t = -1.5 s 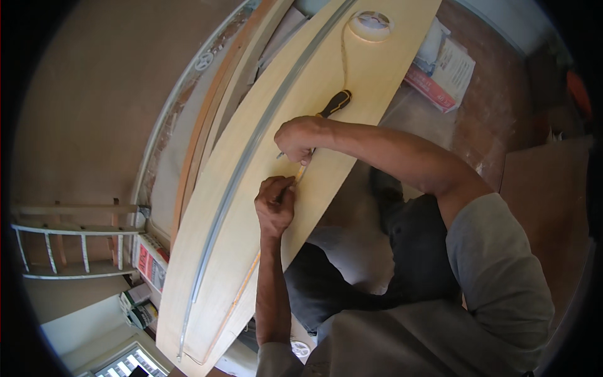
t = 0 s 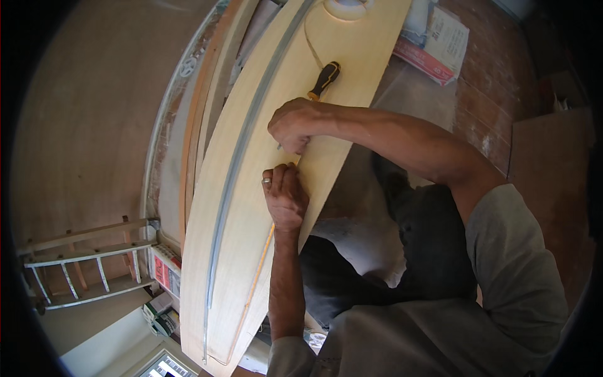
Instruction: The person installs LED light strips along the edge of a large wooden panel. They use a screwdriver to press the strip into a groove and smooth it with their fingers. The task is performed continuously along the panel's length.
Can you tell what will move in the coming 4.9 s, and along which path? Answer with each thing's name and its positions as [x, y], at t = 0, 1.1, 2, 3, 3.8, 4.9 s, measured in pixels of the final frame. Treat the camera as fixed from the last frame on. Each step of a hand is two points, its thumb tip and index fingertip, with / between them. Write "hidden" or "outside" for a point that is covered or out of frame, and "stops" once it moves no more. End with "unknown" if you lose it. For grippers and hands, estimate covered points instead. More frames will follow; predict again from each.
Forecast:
black and yellow screwdriver: [317, 91] [323, 83] [317, 77] [320, 68] [310, 103] [307, 109]
yellow LED light strip: [297, 162] [295, 164] [296, 159] [292, 167] [288, 183] [291, 181]
left hand: [293, 176]/[295, 165] [291, 181]/[286, 172] [294, 180]/[292, 170] [256, 182]/[257, 170] [268, 192]/[262, 185] [287, 198]/[287, 188]
right hand: [307, 147]/[305, 140] [304, 149]/[307, 131] [298, 147]/[303, 133] [301, 141]/[307, 126] [298, 174]/[301, 160] [298, 160]/[302, 157]

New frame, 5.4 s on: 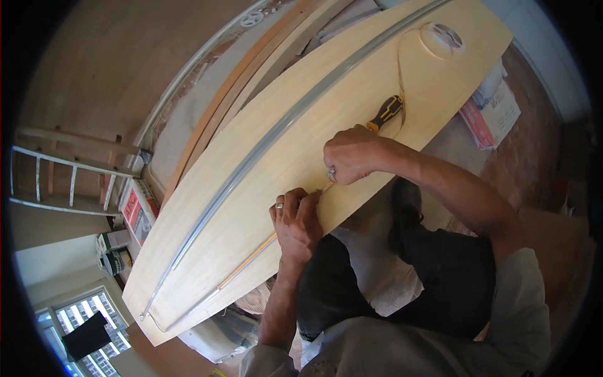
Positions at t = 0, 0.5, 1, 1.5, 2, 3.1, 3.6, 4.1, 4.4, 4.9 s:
black and yellow screwdriver: [376, 123] [376, 121] [373, 124] [373, 122] [399, 102] [356, 95] [391, 126] [369, 122] [379, 134] [381, 135]
yellow LED light strip: [326, 188] [327, 184] [325, 184] [331, 178] [339, 168] [365, 145] [337, 178] [341, 176] stops
left hand: [312, 204]/[317, 194] [314, 189]/[316, 185] [312, 184]/[311, 181] [328, 189]/[328, 176] [329, 188]/[331, 181] [396, 184]/[358, 155] [395, 180]/[369, 162] [393, 181]/[378, 159] stops
right hand: [340, 175]/[347, 170] [337, 175]/[344, 168] [338, 173]/[342, 168] [339, 171]/[342, 167] [352, 162]/[360, 147] [350, 111]/[336, 108] [353, 170]/[348, 162] [347, 178]/[348, 170] stops

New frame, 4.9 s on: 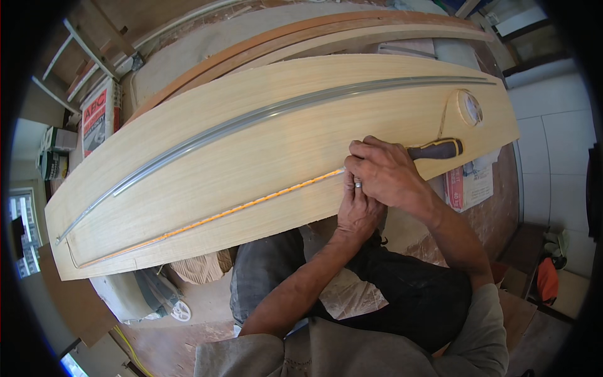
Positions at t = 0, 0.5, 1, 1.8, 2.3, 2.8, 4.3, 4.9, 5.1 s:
black and yellow screwdriver: [413, 153] [414, 155] [414, 165] [448, 119] [426, 116] stops
yellow LED light strip: [337, 172] [338, 172] [338, 174] [387, 156] [348, 164] [342, 166] [332, 172] [321, 171] [318, 172]
left hand: [382, 199]/[380, 174] [383, 199]/[380, 174] [382, 205]/[383, 180] [388, 202]/[374, 162] [325, 179]/[331, 157] [323, 176]/[327, 165] [316, 180]/[323, 176] [317, 168]/[313, 163] [315, 167]/[309, 163]
right hand: [358, 177]/[359, 170] [359, 177]/[360, 170] [354, 182]/[355, 172] [399, 124]/[396, 122] [366, 166]/[372, 157] [366, 168]/[370, 160] [358, 169]/[355, 167] [352, 166]/[344, 163] [347, 165]/[340, 163]

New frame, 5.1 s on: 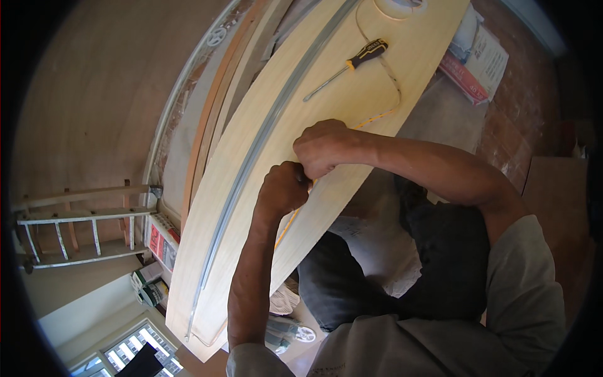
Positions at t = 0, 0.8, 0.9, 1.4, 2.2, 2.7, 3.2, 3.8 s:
left hand: [307, 183]/[303, 182] [303, 188]/[298, 186] [303, 189]/[300, 187] [303, 190]/[303, 182] [299, 192]/[300, 188] [301, 188]/[303, 185] [303, 210]/[302, 195] [325, 198]/[311, 183]

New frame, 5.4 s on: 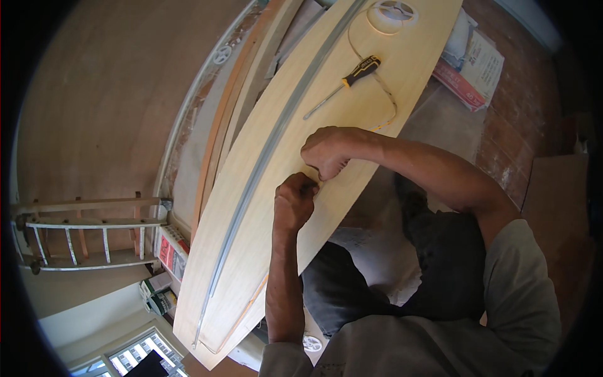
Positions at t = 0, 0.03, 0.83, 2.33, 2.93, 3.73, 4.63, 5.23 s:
black and yellow screwdriver: [348, 81] [348, 81] [348, 81] [229, 179] [267, 179] [271, 182] [283, 186] [290, 195]
yellow LED light strip: [320, 184] [320, 184] [323, 185] [325, 185] [325, 188] [327, 187] [327, 183] [331, 177]
left hand: [312, 187]/[313, 185] [312, 188]/[312, 185] [312, 188]/[313, 185] [269, 174]/[269, 171] [302, 175]/[300, 176] [303, 178]/[305, 176] [312, 182]/[308, 177] [316, 185]/[303, 175]

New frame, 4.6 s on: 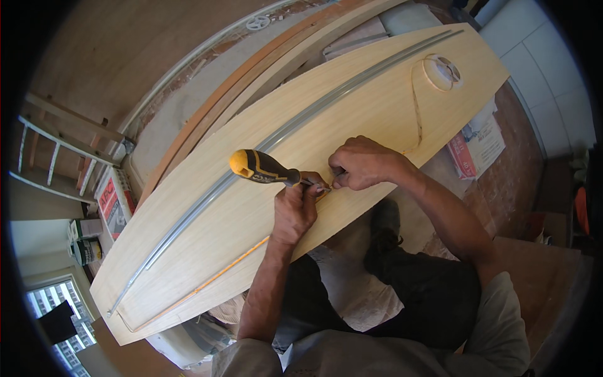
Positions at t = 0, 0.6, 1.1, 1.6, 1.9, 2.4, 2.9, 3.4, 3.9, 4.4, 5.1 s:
black and yellow screwdriver: [290, 176] [298, 188] [300, 188] [274, 186] [280, 173] [285, 173] [286, 172] [289, 180] [295, 181] [283, 172] [292, 183]
yellow LED light strip: [326, 191] [333, 186] [329, 187] [331, 182] [333, 182] [340, 175] [338, 175] [338, 174] [336, 179] stops
right hand: [340, 186]/[346, 177] [342, 184]/[347, 175] [342, 177]/[348, 173] [350, 175]/[351, 167] [349, 174]/[350, 166] [354, 167]/[356, 158] [354, 169]/[356, 161] [353, 168]/[356, 161] [347, 174]/[351, 162] stops

